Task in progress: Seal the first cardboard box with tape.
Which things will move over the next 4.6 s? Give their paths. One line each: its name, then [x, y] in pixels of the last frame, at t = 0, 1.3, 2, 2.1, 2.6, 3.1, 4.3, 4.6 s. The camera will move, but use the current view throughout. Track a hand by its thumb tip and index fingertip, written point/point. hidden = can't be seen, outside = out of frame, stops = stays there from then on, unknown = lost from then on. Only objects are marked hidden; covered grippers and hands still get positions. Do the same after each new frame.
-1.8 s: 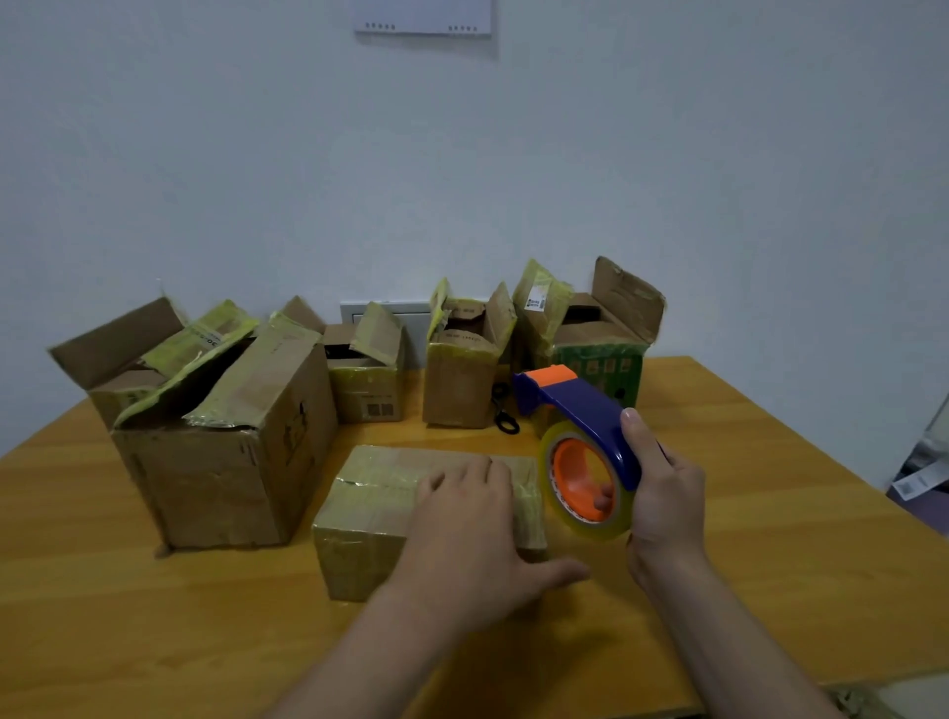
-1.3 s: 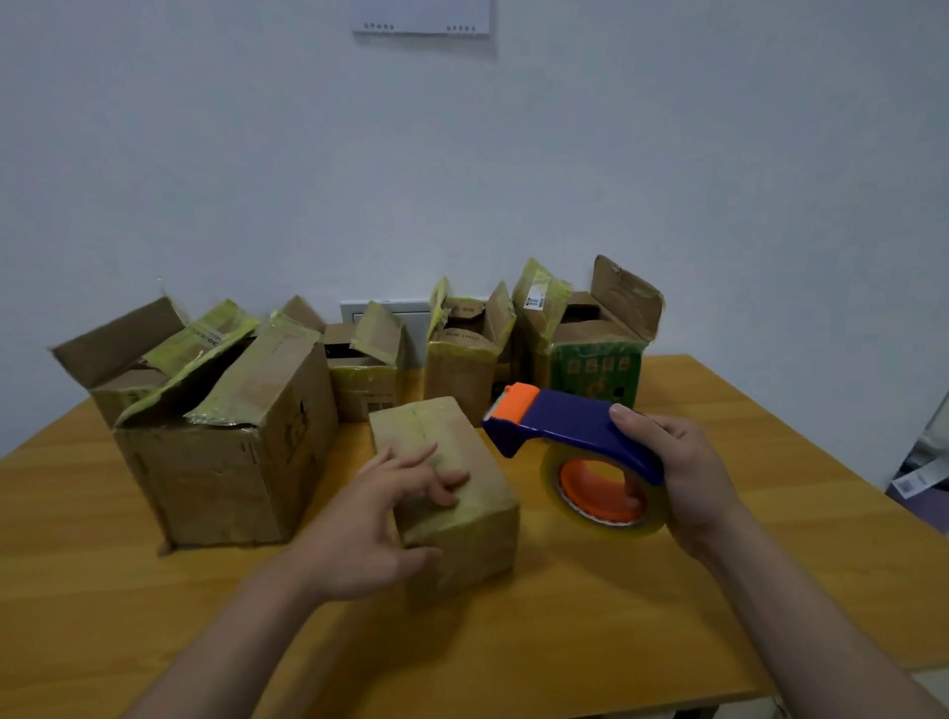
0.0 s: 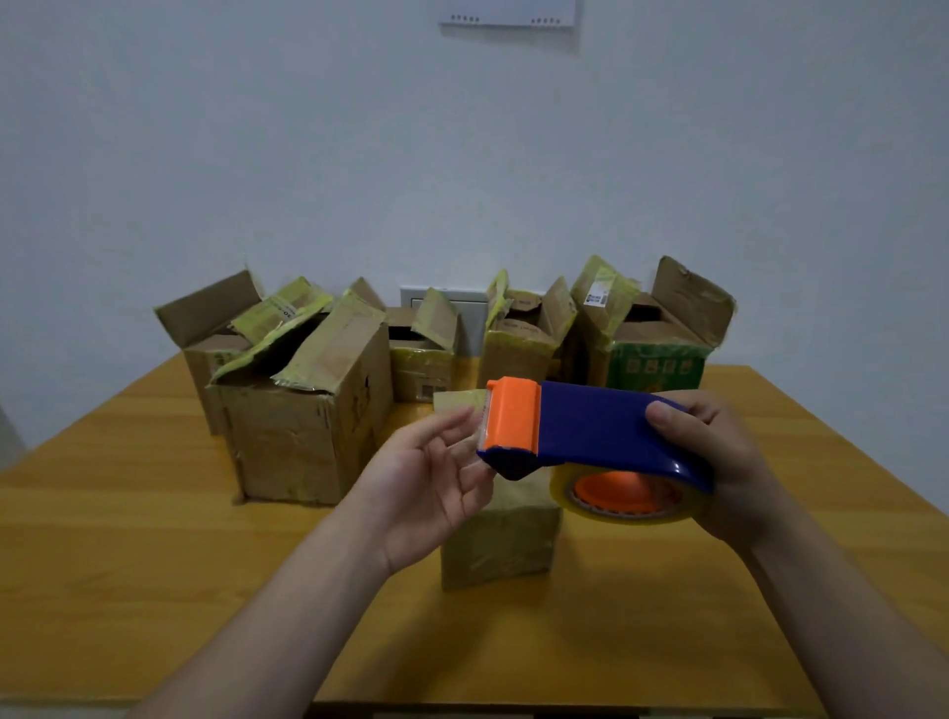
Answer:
small closed cardboard box: [498, 501] [498, 501] [498, 501] [498, 501] [498, 501] [475, 475] [492, 474] [495, 473]
blue and orange tape dispenser: [596, 443] [627, 485] [619, 484] [617, 482] [606, 479] [585, 475] [639, 487] [633, 483]
left hand: [482, 417]/[508, 415] [469, 490]/[458, 463] [467, 501]/[461, 465] [470, 499]/[462, 464] [476, 500]/[462, 467] [463, 485]/[465, 437] [493, 493]/[482, 453] [545, 499]/[535, 433]
right hand: [640, 408]/[613, 441] [651, 444]/[634, 462] [629, 449]/[617, 461] [619, 450]/[616, 462] [606, 451]/[606, 456] [576, 447]/[589, 456] [648, 464]/[645, 475] [634, 461]/[641, 472]

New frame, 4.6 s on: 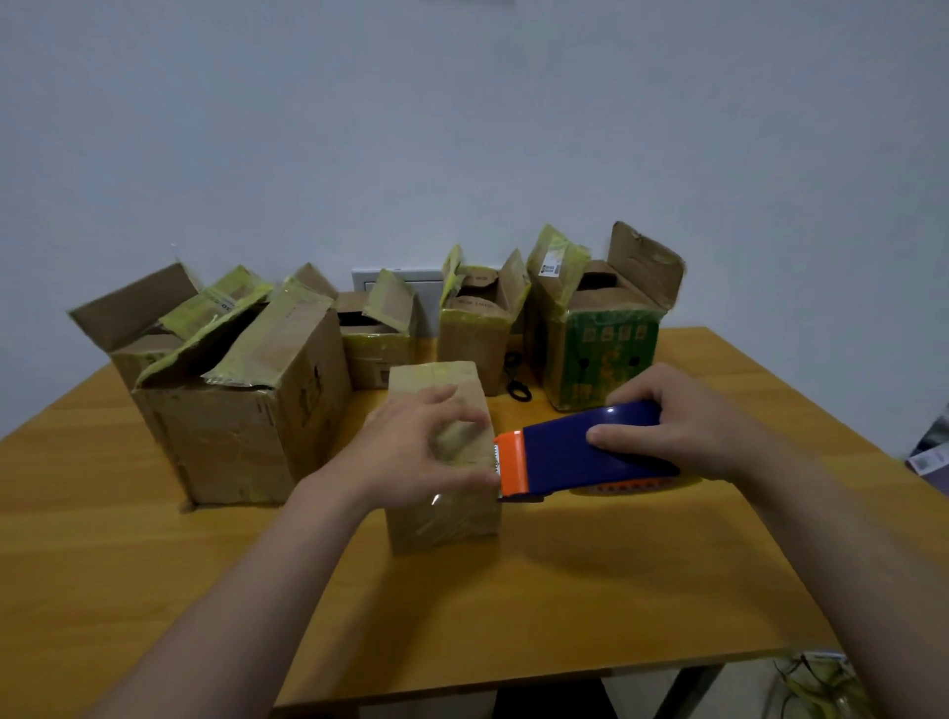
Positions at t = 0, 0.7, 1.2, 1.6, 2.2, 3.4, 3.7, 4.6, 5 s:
blue and orange tape dispenser: [584, 452] [589, 446] [586, 443] [556, 454] [556, 426] [488, 381] [492, 385] [506, 394] [523, 398]
left hand: [501, 476]/[490, 409] [515, 468]/[504, 437] [518, 452]/[510, 426] [501, 417]/[493, 386] [501, 410]/[487, 382] [410, 488]/[422, 450] [442, 483]/[439, 461] [497, 489]/[495, 486] [478, 480]/[470, 429]
right hand: [583, 430]/[593, 440] [587, 422]/[600, 438] [581, 418]/[595, 429] [518, 434]/[571, 447] [559, 421]/[569, 463] [473, 399]/[497, 396] [481, 397]/[500, 407] [501, 404]/[503, 415] [518, 408]/[515, 415]

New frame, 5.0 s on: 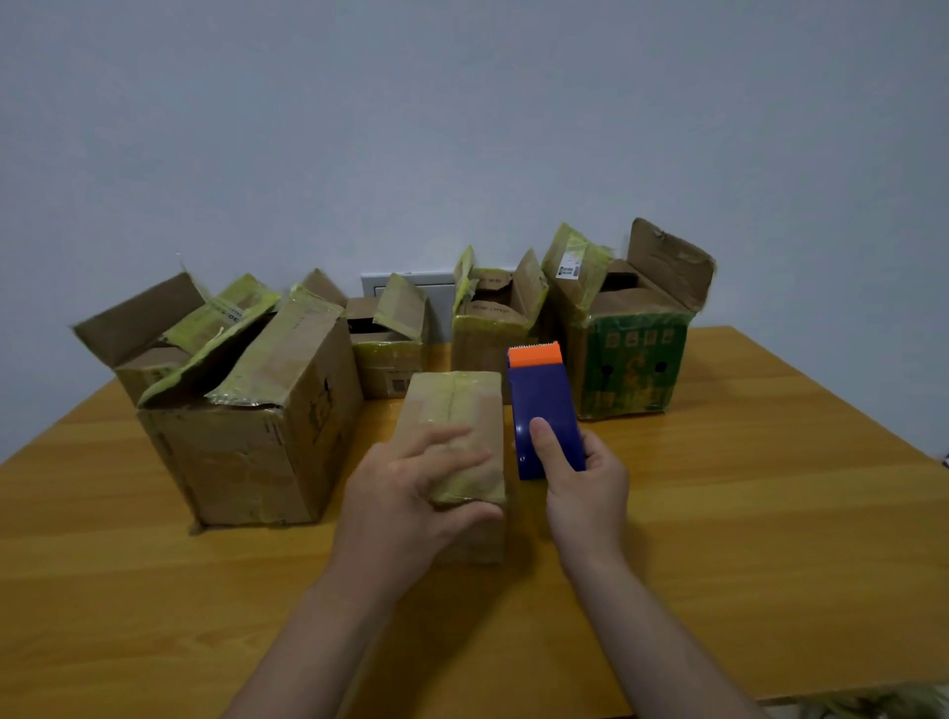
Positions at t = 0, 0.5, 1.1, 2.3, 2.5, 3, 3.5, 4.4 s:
small closed cardboard box: [452, 465] [451, 466] [497, 502] [475, 480] [477, 481] [482, 481] stops
blue and orange tape dispenser: [546, 414] [536, 445] [652, 423] [603, 466] stops
left hand: [500, 507]/[489, 448] [401, 455]/[436, 446] [560, 517]/[516, 418] [499, 521]/[493, 504] [507, 511]/[491, 507] [524, 495]/[513, 493] [547, 487]/[513, 490] [505, 490]/[523, 471]
right hand: [541, 425]/[536, 432] [529, 460]/[526, 455] [652, 426]/[641, 427] [609, 470]/[597, 466] [607, 469]/[596, 468] [607, 478]/[598, 471] stops

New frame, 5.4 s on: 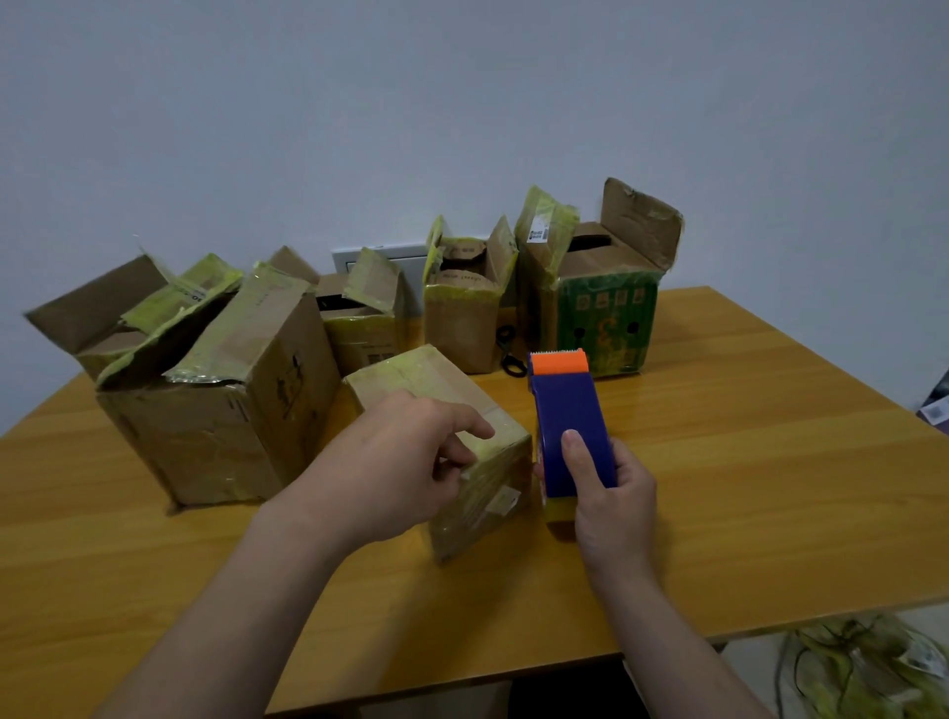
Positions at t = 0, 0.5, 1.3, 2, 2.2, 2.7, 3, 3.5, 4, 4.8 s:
small closed cardboard box: [445, 448] [445, 450] [442, 450] [415, 474] [415, 474] [415, 474] [415, 474] [415, 474] [415, 474] [386, 436]
blue and orange tape dispenser: [569, 428] [570, 429] [561, 406] [537, 411] [536, 413] [564, 438] [586, 445] [576, 447] [563, 444] [505, 442]
left hand: [460, 459]/[500, 417] [451, 458]/[439, 476] [429, 491]/[443, 443] [416, 343]/[441, 363] [430, 389]/[446, 374] [386, 438]/[390, 425] [404, 457]/[406, 427] [415, 477]/[406, 429] [417, 478]/[392, 430] [423, 467]/[429, 410]
right hand: [570, 439]/[564, 434] [572, 435]/[566, 427] [567, 417]/[558, 414] [581, 405]/[566, 418] [576, 396]/[556, 413] [583, 413]/[588, 437] [599, 430]/[593, 427] [573, 442]/[590, 437] [545, 443]/[573, 433] [495, 435]/[521, 435]

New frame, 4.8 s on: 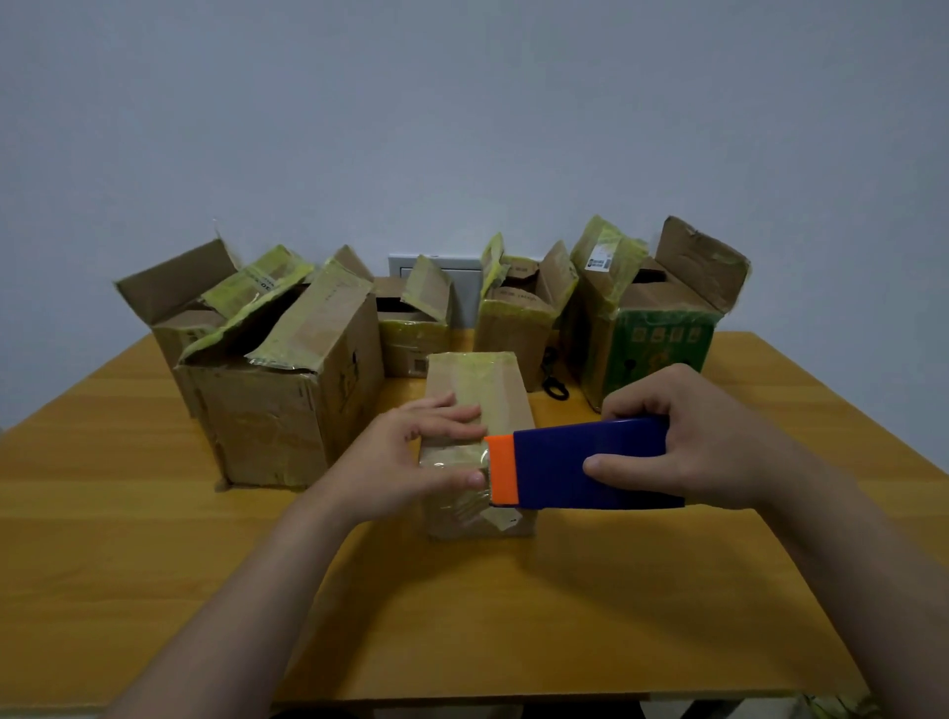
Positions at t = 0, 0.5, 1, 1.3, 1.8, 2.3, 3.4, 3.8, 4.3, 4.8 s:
small closed cardboard box: [477, 443] [491, 443] [500, 448] [508, 449] [509, 449] [515, 451] [500, 445] [496, 442] [489, 438] [493, 428]
blue and orange tape dispenser: [586, 464] [618, 466] [617, 472] [622, 472] [655, 472] [669, 464] [611, 424] [586, 416] [574, 437] [580, 443]
left hand: [484, 478]/[489, 422] [479, 472]/[487, 430] [521, 478]/[509, 418] [523, 481]/[520, 415] [515, 472]/[512, 419] [513, 476]/[512, 422] [557, 431]/[536, 379] [503, 454]/[515, 439] [516, 474]/[511, 432] [546, 481]/[543, 460]
right hand: [579, 457]/[599, 459] [622, 458]/[635, 462] [612, 467]/[639, 470] [612, 476]/[643, 471] [653, 466]/[674, 472] [670, 464]/[685, 461] [620, 417]/[618, 452] [596, 423]/[583, 446] [590, 444]/[575, 446] [597, 450]/[580, 448]

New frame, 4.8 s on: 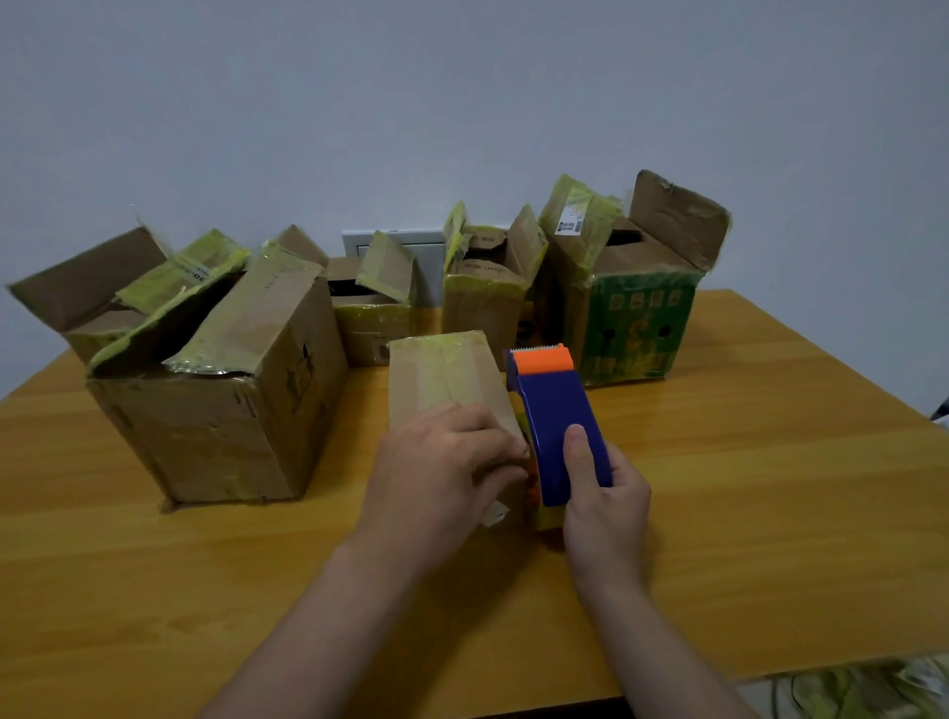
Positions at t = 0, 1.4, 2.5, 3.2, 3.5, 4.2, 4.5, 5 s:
small closed cardboard box: [452, 430] [458, 430] [448, 437] [454, 439] [476, 451] [755, 452] [796, 396] [756, 333]
blue and orange tape dispenser: [559, 427] [569, 429] [554, 432] [561, 432] [579, 430] [892, 451] [921, 425] [875, 381]
left hand: [524, 475]/[521, 450] [540, 482]/[488, 444] [432, 483]/[435, 445] [428, 509]/[419, 429] [445, 515]/[443, 444] [716, 495]/[727, 422] [759, 420]/[759, 359] [742, 364]/[734, 303]
right hand: [579, 435]/[560, 432] [594, 433]/[566, 434] [579, 432]/[558, 434] [583, 437]/[564, 433] [598, 436]/[575, 438] [913, 465]/[863, 486] [935, 426]/[900, 449] [883, 385]/[856, 399]

